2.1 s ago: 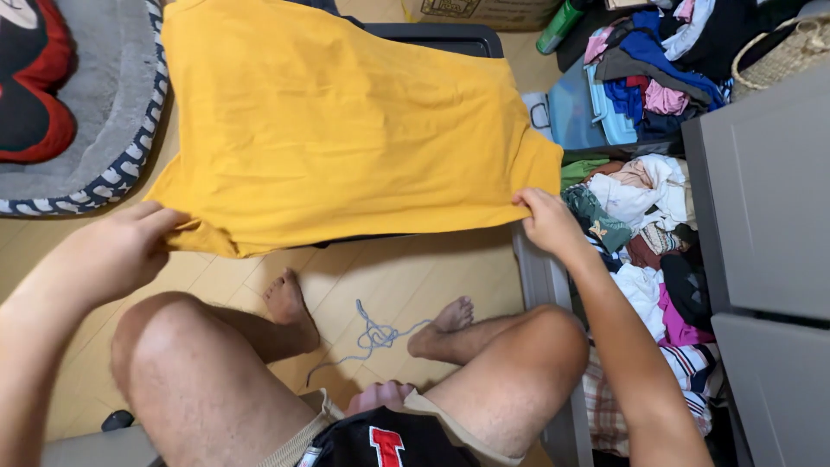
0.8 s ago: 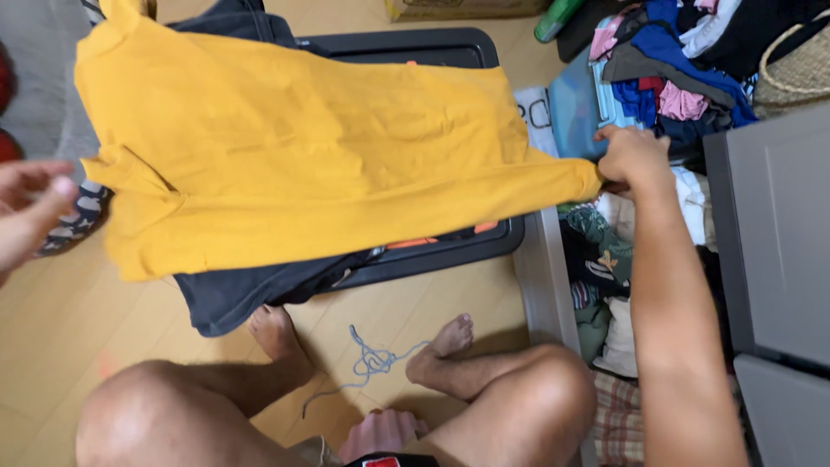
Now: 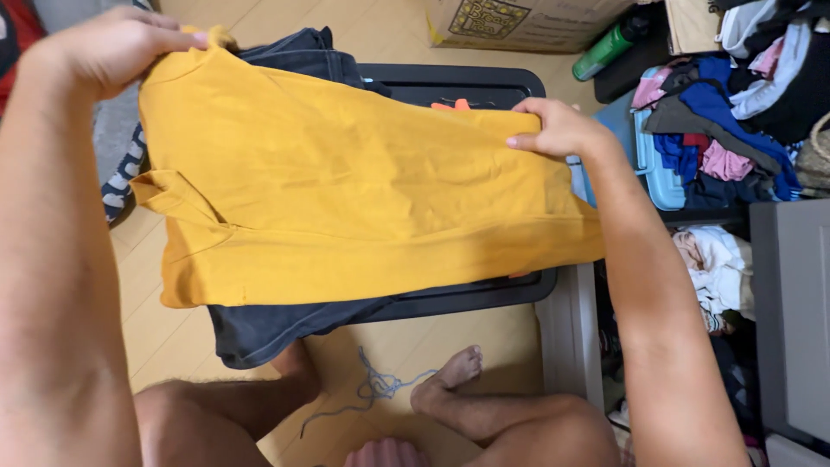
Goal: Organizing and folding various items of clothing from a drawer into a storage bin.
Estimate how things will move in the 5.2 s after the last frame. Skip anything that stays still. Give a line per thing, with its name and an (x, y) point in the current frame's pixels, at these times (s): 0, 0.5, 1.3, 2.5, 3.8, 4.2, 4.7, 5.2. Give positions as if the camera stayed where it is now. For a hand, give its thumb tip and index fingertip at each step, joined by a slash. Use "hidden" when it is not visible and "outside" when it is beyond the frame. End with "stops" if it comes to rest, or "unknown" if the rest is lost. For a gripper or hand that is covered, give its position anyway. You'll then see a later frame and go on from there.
mustard yellow shirt: (363, 188) (379, 200) (359, 223) (369, 218) (367, 230) (363, 228) (371, 217) (369, 228)
left hand: (198, 29)/(199, 51) (95, 60)/(89, 27) (142, 252)/(133, 244) (531, 280)/(506, 278) (629, 257)/(609, 230) (612, 260)/(612, 242) (559, 311)/(581, 294) (517, 277)/(539, 253)
right hand: (510, 142)/(515, 116) (571, 176)/(578, 159) (615, 219)/(615, 216) (656, 176)/(648, 162) (580, 317)/(592, 287) (642, 273)/(625, 255) (680, 243)/(626, 224) (575, 326)/(574, 314)

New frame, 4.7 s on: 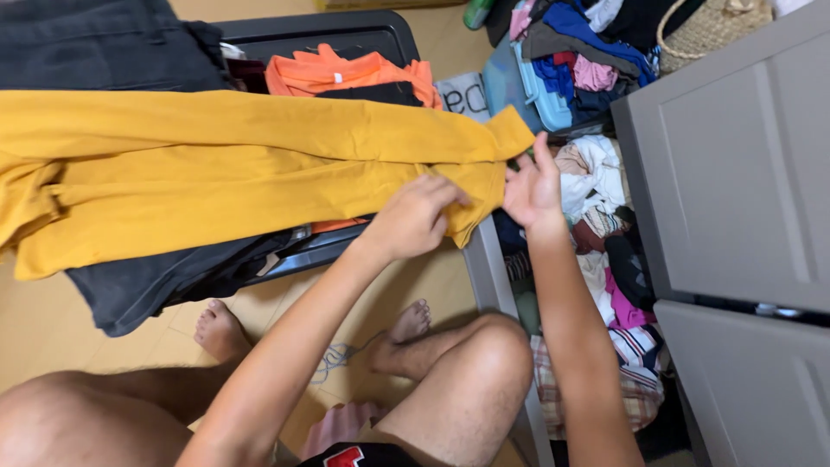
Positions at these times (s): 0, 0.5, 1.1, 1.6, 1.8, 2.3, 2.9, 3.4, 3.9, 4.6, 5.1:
mustard yellow shirt: (253, 169) (249, 176) (259, 173) (265, 170) (268, 174) (262, 174) (264, 172) (248, 179) (201, 181) (118, 185) (92, 196)
left hand: (446, 217)/(463, 198) (410, 201)/(422, 172) (435, 203)/(442, 177) (441, 180)/(429, 163) (434, 178)/(426, 164) (430, 178)/(427, 163) (448, 192)/(456, 159) (455, 156)/(453, 138) (398, 130)/(415, 119) (168, 108)/(217, 104) outside
right hand: (540, 137)/(502, 136) (475, 235)/(469, 223) (505, 191)/(495, 192) (508, 177)/(501, 174) (523, 145)/(518, 153) (492, 156)/(511, 159) (527, 135)/(503, 143) (497, 129)/(504, 143) (500, 144)/(498, 125) (226, 15)/(235, 28) outside

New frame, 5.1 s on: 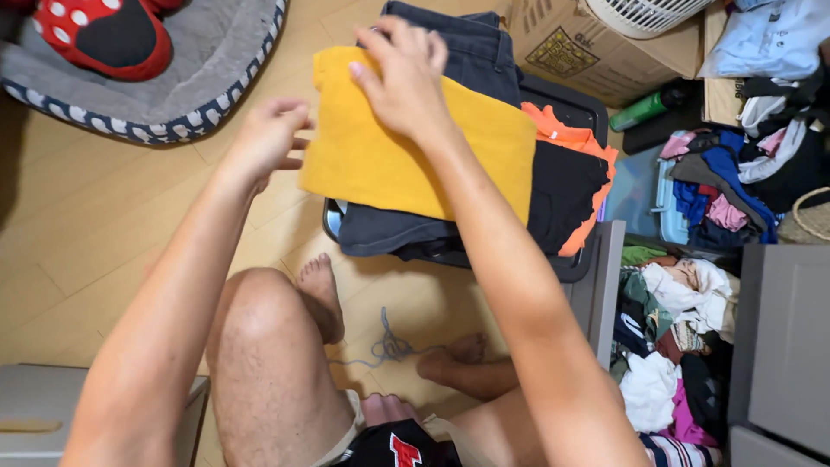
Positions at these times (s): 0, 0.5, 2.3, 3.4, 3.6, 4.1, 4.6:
mustard yellow shirt: (415, 145) (426, 155) (545, 133) (455, 160) (433, 150) (396, 139) (296, 104)
left hand: (302, 112)/(306, 107) (403, 161)/(381, 116) (351, 162)/(342, 139) (460, 198)/(455, 144) (444, 169)/(437, 127) (351, 134)/(352, 111) (297, 142)/(324, 120)
right hand: (355, 68)/(361, 35) (526, 176)/(514, 176) (743, 55)/(697, 38) (569, 184)/(555, 163) (534, 141)/(521, 124) (450, 158)/(476, 144) (339, 174)/(318, 129)

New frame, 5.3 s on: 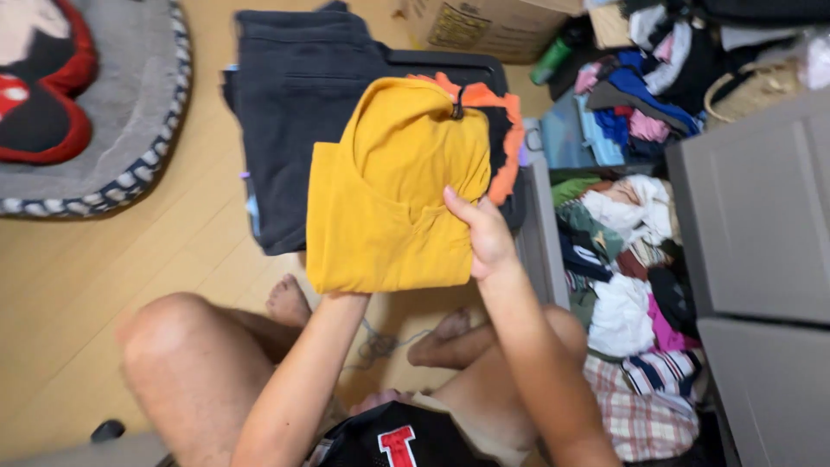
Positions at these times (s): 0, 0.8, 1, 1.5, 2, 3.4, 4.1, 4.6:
mustard yellow shirt: (399, 195) (457, 148) (457, 134) stops
left hand: (323, 208)/(350, 184) (460, 179)/(418, 125) (481, 173)/(480, 138) (470, 138)/(454, 106) (473, 145)/(458, 114) (496, 188)/(491, 157) (524, 284)/(548, 264) (509, 282)/(542, 266)
right hand: (461, 189)/(435, 169) (496, 167)/(521, 133) (512, 129)/(527, 101) (473, 140)/(478, 106) (481, 125)/(482, 111) (582, 223)/(576, 208) (578, 382)/(579, 372) (569, 246)/(585, 229)

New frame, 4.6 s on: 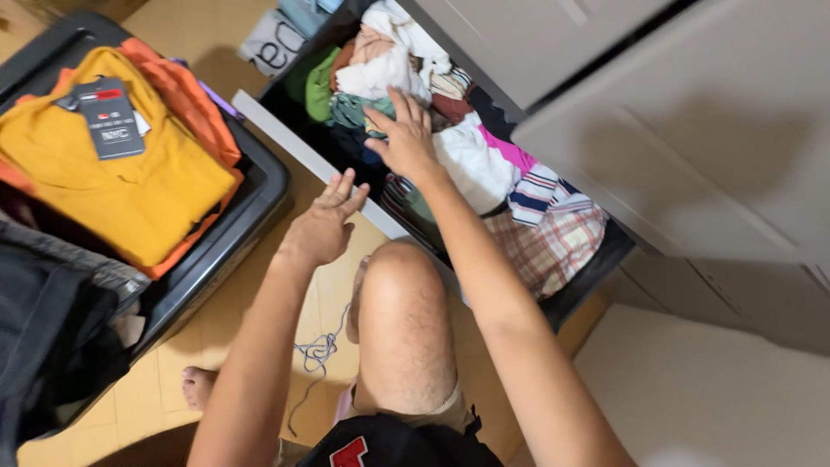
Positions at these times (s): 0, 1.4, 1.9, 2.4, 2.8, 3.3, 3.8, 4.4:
small black garment: hidden (467, 229) (465, 184) outside outside outside outside (116, 171)
green floral strappy top: (361, 113) (453, 180) (484, 115) outside outside outside stops
left hand: (348, 228)/(365, 186) (351, 225)/(370, 178) (330, 218)/(348, 204) outside outside outside (22, 391)/outside outside
right hand: (376, 141)/(372, 113) (490, 219)/(491, 196) (484, 158)/(469, 102) unknown

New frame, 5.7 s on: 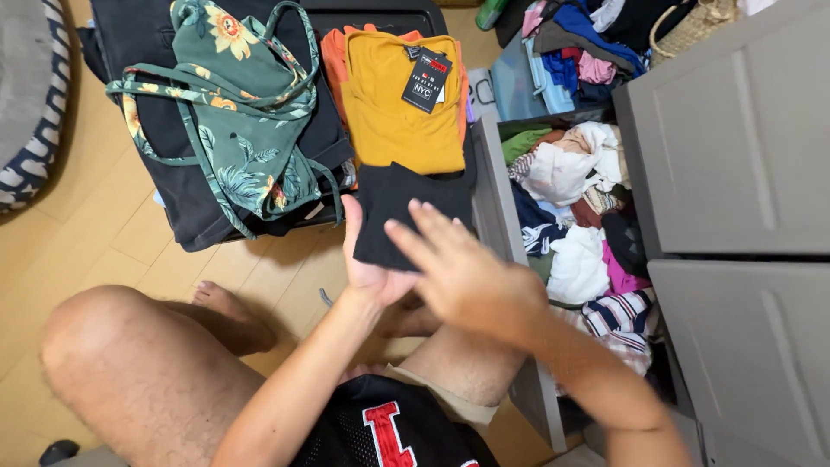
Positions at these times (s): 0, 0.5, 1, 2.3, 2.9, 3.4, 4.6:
small black garment: (409, 214) (426, 145) (420, 77) (355, 199) stops
green floral strappy top: (240, 114) (240, 114) (240, 114) (253, 197) (277, 109) (298, 130) (368, 213)
left hand: (342, 201)/(409, 186) (366, 188)/(369, 157) (297, 145)/(269, 109) (232, 172)/(246, 122) (129, 99)/(139, 71) (126, 56)/(104, 97) (365, 209)/(384, 186)
right hand: (414, 272)/(395, 228) (452, 147)/(447, 114) (410, 126)/(415, 84) (263, 135)/(256, 96) (429, 24)/(428, 18) (437, 28)/(433, 36) (396, 197)/(369, 14)

